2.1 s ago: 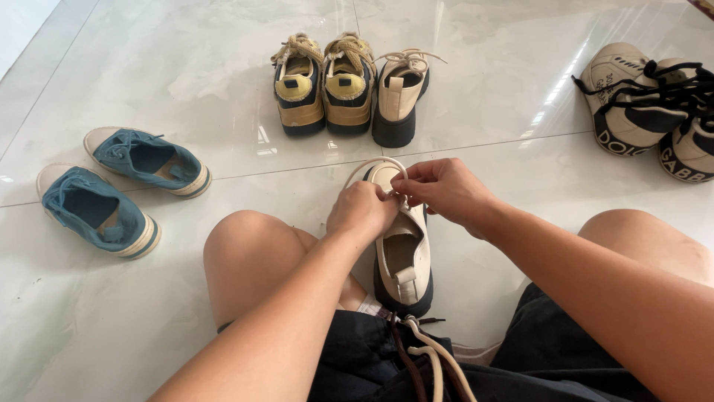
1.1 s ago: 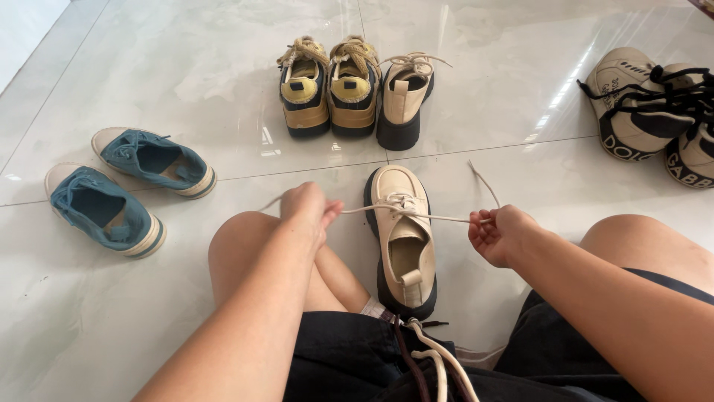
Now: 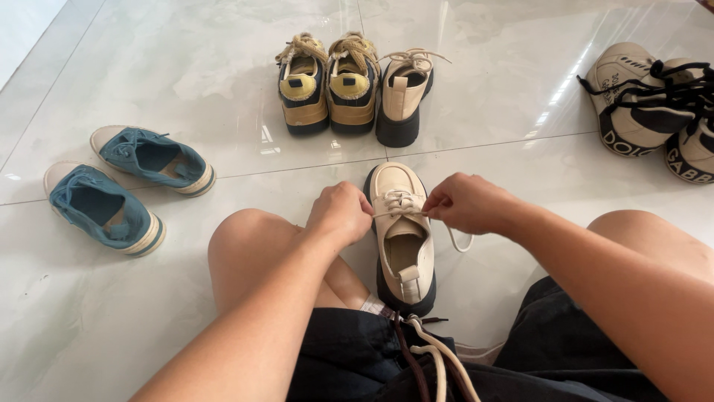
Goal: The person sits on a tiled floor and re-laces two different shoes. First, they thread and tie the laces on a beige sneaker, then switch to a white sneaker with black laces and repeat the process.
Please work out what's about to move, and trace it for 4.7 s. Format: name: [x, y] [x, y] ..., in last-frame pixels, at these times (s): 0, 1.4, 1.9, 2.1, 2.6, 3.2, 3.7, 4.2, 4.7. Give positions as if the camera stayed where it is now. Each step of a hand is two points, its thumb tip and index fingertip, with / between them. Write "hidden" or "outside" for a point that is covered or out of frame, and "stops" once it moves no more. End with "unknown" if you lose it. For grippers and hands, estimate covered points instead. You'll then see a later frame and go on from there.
left hand: [362, 215]/[370, 213] [387, 177]/[400, 168] [384, 187]/[386, 186] [381, 191]/[388, 186] [401, 191]/[402, 185] [397, 208]/[403, 206] [403, 200]/[407, 212] [390, 206]/[399, 207] [390, 198]/[398, 208]
right hand: [430, 214]/[427, 213] [390, 190]/[403, 213] [397, 179]/[400, 198] [400, 175]/[403, 201] [399, 178]/[407, 205] [402, 195]/[398, 156] [411, 204]/[407, 187] [411, 204]/[412, 198] [392, 220]/[412, 219]

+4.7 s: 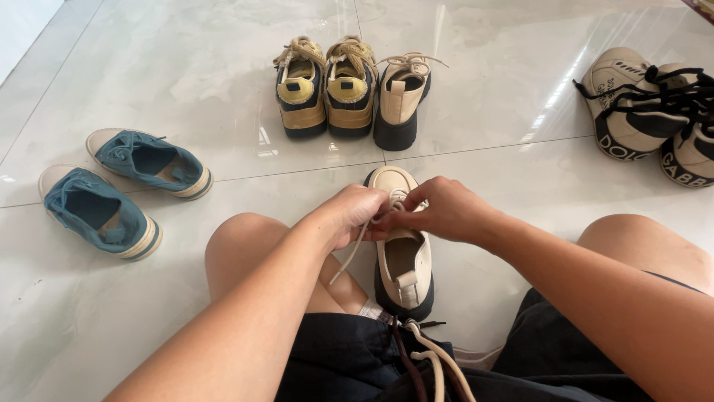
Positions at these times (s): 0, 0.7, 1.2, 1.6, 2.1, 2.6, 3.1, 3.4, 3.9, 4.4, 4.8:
beige platform shoe: [402, 246] [399, 246] [396, 245] [403, 245] [404, 244] [402, 243] [404, 246] [404, 245] [405, 246] [443, 207] [499, 112]
left hand: [388, 202]/[396, 211] [377, 198]/[382, 191] [346, 209]/[355, 213] [388, 217]/[382, 217] [370, 216]/[372, 223] [385, 186]/[384, 179] [391, 216]/[393, 208] [394, 252]/[391, 199] [391, 216]/[391, 212] [441, 193]/[445, 173] [422, 229]/[407, 197]
right hand: [390, 223]/[410, 222] [404, 212]/[410, 217] [424, 219]/[434, 233] [408, 224]/[413, 220] [419, 211]/[425, 219] [425, 197]/[449, 169] [415, 221]/[409, 209] [414, 245]/[407, 196] [419, 229]/[404, 191] [449, 234]/[442, 231] [523, 132]/[515, 122]

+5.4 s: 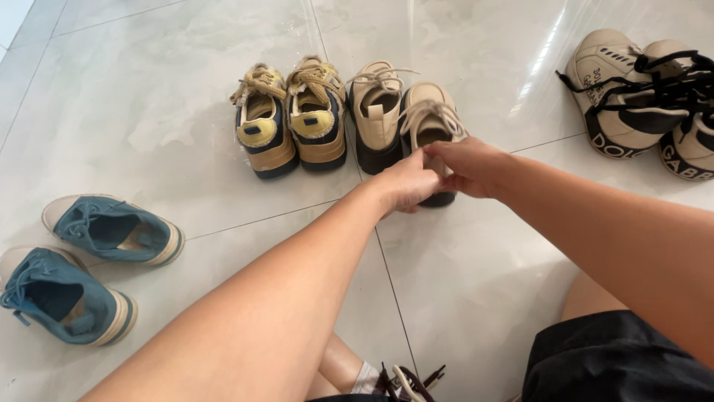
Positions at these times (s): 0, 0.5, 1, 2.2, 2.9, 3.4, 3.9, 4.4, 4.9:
beige platform shoe: [432, 136] [428, 97] [387, 150] stops
white sneaker with DOLCE heel: [618, 95] [618, 95] [570, 94] [499, 136] [420, 214] [375, 233] [371, 245] [361, 257] [388, 302]
white sneaker with GABBANA heel: [683, 112] [683, 112] [683, 112] [639, 87] [522, 154] [470, 203] [453, 188] [449, 198] [489, 323]
black shoelace: hidden hidden hidden [416, 225] [416, 225] [416, 225] [416, 225] [416, 225] [374, 277]
left hand: [447, 180]/[435, 150] [428, 163]/[418, 146] [418, 165]/[415, 159] [437, 194]/[437, 160] [380, 240]/[377, 212] [362, 250]/[349, 218] [352, 264]/[348, 227] [344, 277]/[340, 237] [370, 282]/[362, 287]
right hand: [429, 146]/[426, 158] [532, 100]/[553, 88] [543, 134]/[542, 135] [610, 144]/[620, 111] [481, 205]/[485, 173] [455, 231]/[449, 211] [452, 226]/[456, 214] [467, 218]/[465, 196] [420, 308]/[416, 225]

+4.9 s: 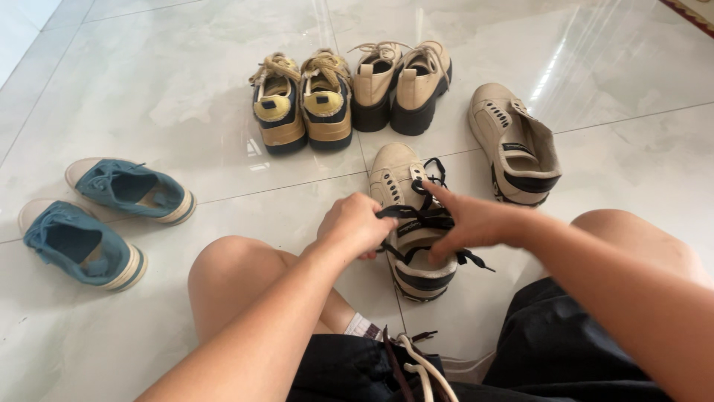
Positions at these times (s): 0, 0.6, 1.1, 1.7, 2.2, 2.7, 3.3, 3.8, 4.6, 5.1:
black shoelace: [399, 217] [349, 182] [303, 166] [399, 158] [304, 175] [361, 168] [301, 213] [346, 207] [359, 200] [347, 208]
black shoelace: [437, 201] [473, 165] [518, 121] [462, 116] [519, 163] [450, 137] [520, 150] [457, 180] [536, 113] [518, 139]
left hand: [395, 223]/[385, 230] [322, 138]/[321, 144] [207, 171]/[214, 168] [397, 177]/[395, 151] [215, 173]/[221, 178] [356, 115]/[368, 117] [288, 160]/[292, 168] [334, 138]/[341, 140] [353, 165]/[354, 163] [335, 172]/[341, 174]
right hand: [437, 253]/[435, 184] [485, 120]/[480, 123] [606, 85]/[598, 94] [496, 87]/[472, 96] [605, 150]/[592, 150] [449, 102]/[432, 116] [542, 120]/[530, 133] [436, 147]/[439, 167] [567, 124]/[590, 94] [481, 165]/[507, 127]

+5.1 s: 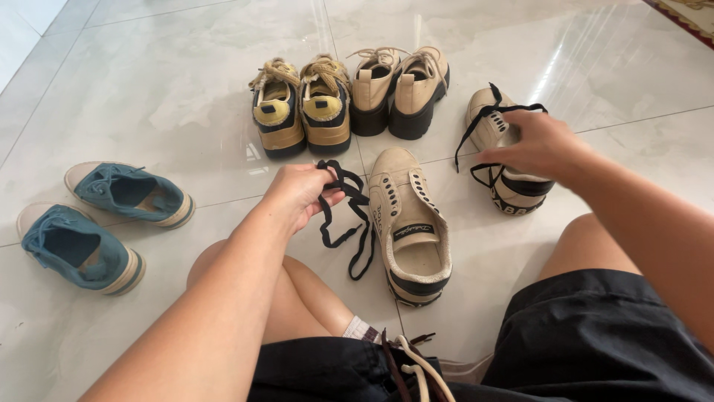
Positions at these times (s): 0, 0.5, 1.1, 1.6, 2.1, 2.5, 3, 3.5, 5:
white sneaker with DOLCE heel: [409, 227] [411, 245] [413, 253] stops
black shoelace: [347, 208] [347, 205] [390, 186] [394, 195] [390, 141] [394, 183] [388, 171] [402, 176] [389, 175]
left hand: [335, 172]/[340, 174] [340, 163]/[346, 166] [363, 184]/[365, 167] [328, 164]/[321, 164] [326, 152]/[321, 152] [327, 140]/[335, 150] [375, 109]/[390, 110] [415, 150]/[409, 179] [371, 192]/[366, 168]
right hand: [480, 164]/[505, 127] [443, 251]/[426, 208] [446, 144]/[441, 141] [494, 142]/[512, 125] [458, 140]/[445, 149] [485, 124]/[465, 141] [389, 163]/[378, 173] [407, 134]/[402, 147] [410, 196]/[409, 194]

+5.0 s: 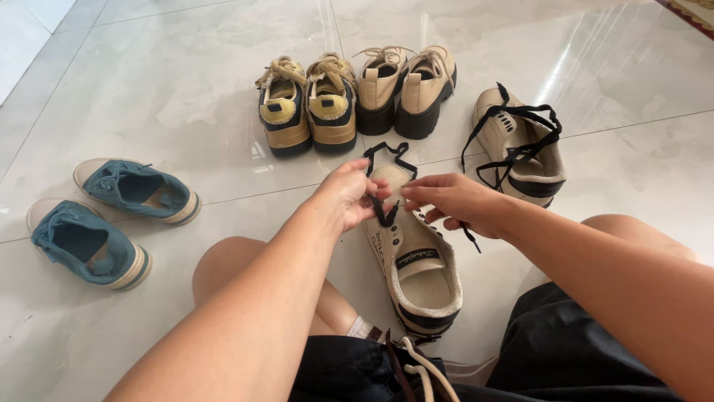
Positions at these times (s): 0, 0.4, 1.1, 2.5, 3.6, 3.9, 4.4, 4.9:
white sneaker with DOLCE heel: [414, 251] [414, 251] [414, 251] [422, 251] [418, 248] [420, 249] [422, 255] [434, 259]
black shoelace: [389, 173] [389, 171] [386, 161] [385, 154] [379, 150] [380, 151] [376, 155] [378, 159]
left hand: [371, 190]/[366, 166] [354, 173]/[348, 148] [384, 202]/[381, 205] [372, 208]/[378, 207] [372, 209]/[370, 206] [377, 205]/[381, 204] [403, 211]/[378, 196] [409, 227]/[397, 201]
right hand: [410, 194]/[409, 192] [406, 214]/[398, 202] [413, 198]/[420, 190] [400, 214]/[397, 206] [392, 212]/[391, 204] [392, 214]/[391, 205] [400, 216]/[400, 211] [422, 214]/[424, 218]

